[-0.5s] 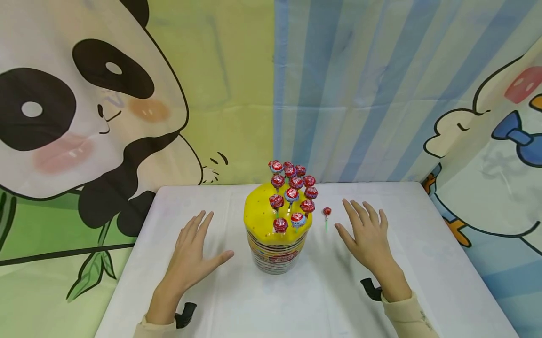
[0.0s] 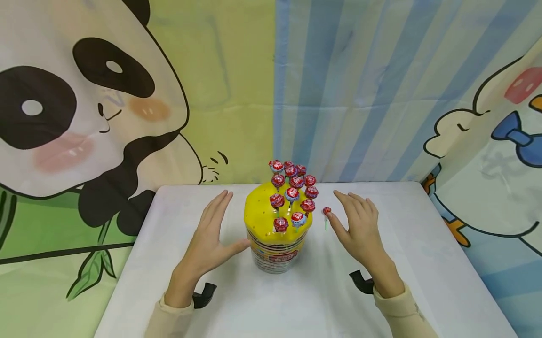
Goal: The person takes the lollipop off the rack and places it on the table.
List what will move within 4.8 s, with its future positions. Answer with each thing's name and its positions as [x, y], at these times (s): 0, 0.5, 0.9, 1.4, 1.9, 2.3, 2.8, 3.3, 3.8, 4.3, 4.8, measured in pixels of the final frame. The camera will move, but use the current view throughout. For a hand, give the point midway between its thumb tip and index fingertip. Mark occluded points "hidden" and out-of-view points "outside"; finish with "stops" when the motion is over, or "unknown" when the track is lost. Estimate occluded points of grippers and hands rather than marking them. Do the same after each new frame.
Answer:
dark red wrapped lollipop: [312, 192] [312, 192] [312, 192] [312, 193] [326, 189] [344, 190] [339, 207] [335, 212] stops
left hand: [238, 219] [263, 211] [273, 213] [272, 213] unknown
right hand: [330, 205] [318, 202] [310, 202] [311, 204] [321, 199] [340, 200] [339, 215] [336, 221] stops

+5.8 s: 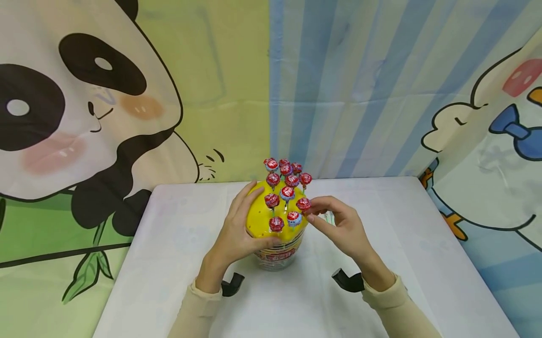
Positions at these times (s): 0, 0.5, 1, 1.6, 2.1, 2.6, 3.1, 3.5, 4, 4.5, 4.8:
red lollipop with orange stick: [303, 205] [303, 205] [326, 188] [343, 192] [344, 202] [341, 205] [339, 207] [339, 206] hidden hidden hidden
right hand: [307, 213] [302, 215] [321, 200] [341, 199] [344, 210] [340, 212] [340, 213] [341, 213] [332, 201] [315, 191] [307, 189]

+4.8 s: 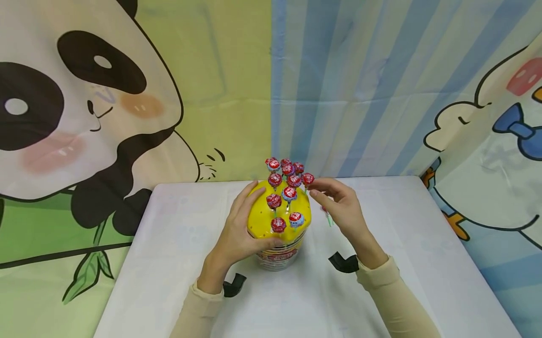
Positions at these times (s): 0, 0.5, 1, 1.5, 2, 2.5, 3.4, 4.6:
red lollipop with green stick: [307, 179] [308, 179] [309, 178] [321, 173] [344, 177] [354, 190] [351, 204] [350, 205]
right hand: [309, 189] [305, 190] [305, 189] [317, 186] [342, 189] [352, 199] [352, 213] [349, 213]

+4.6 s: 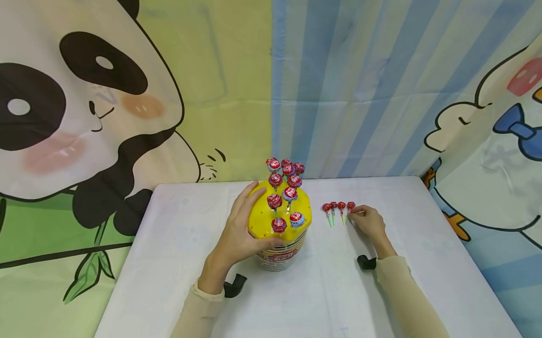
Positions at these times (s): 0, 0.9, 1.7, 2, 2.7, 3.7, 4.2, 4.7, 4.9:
blue and red wrapped lollipop: [297, 220] [297, 220] [297, 220] [297, 220] [297, 220] [315, 203] [351, 179] [360, 196] [359, 201]
right hand: [350, 213] [349, 214] [334, 197] [320, 205] [299, 229] [311, 214] [349, 191] [360, 204] [360, 209]

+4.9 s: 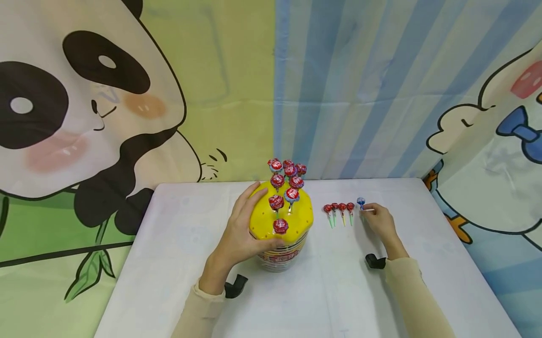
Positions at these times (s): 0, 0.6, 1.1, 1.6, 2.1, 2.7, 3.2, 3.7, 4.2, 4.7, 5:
dark red lollipop with yellow stick: [296, 182] [296, 182] [296, 182] [296, 182] [296, 182] [296, 182] [297, 183] [302, 181] [322, 178] [348, 180] [358, 184]
right hand: [361, 210] [360, 214] [361, 214] [353, 196] [326, 189] [299, 194] [296, 194] [298, 192] [316, 191] [343, 192] [355, 194]

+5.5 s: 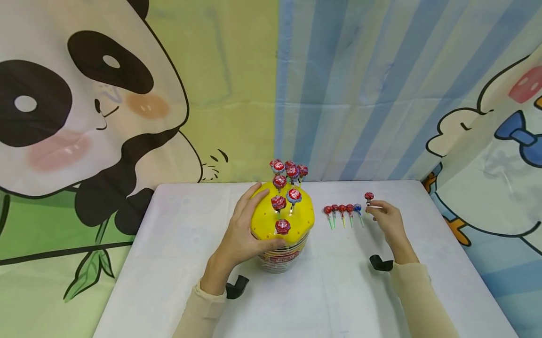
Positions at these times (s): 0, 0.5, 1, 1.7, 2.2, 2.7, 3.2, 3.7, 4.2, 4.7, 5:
dark red lollipop with yellow stick: [369, 197] [368, 205] stops
right hand: [367, 205] [368, 213] [367, 215] [367, 216] [367, 215] [367, 216] [353, 198] [320, 197] [296, 208] stops

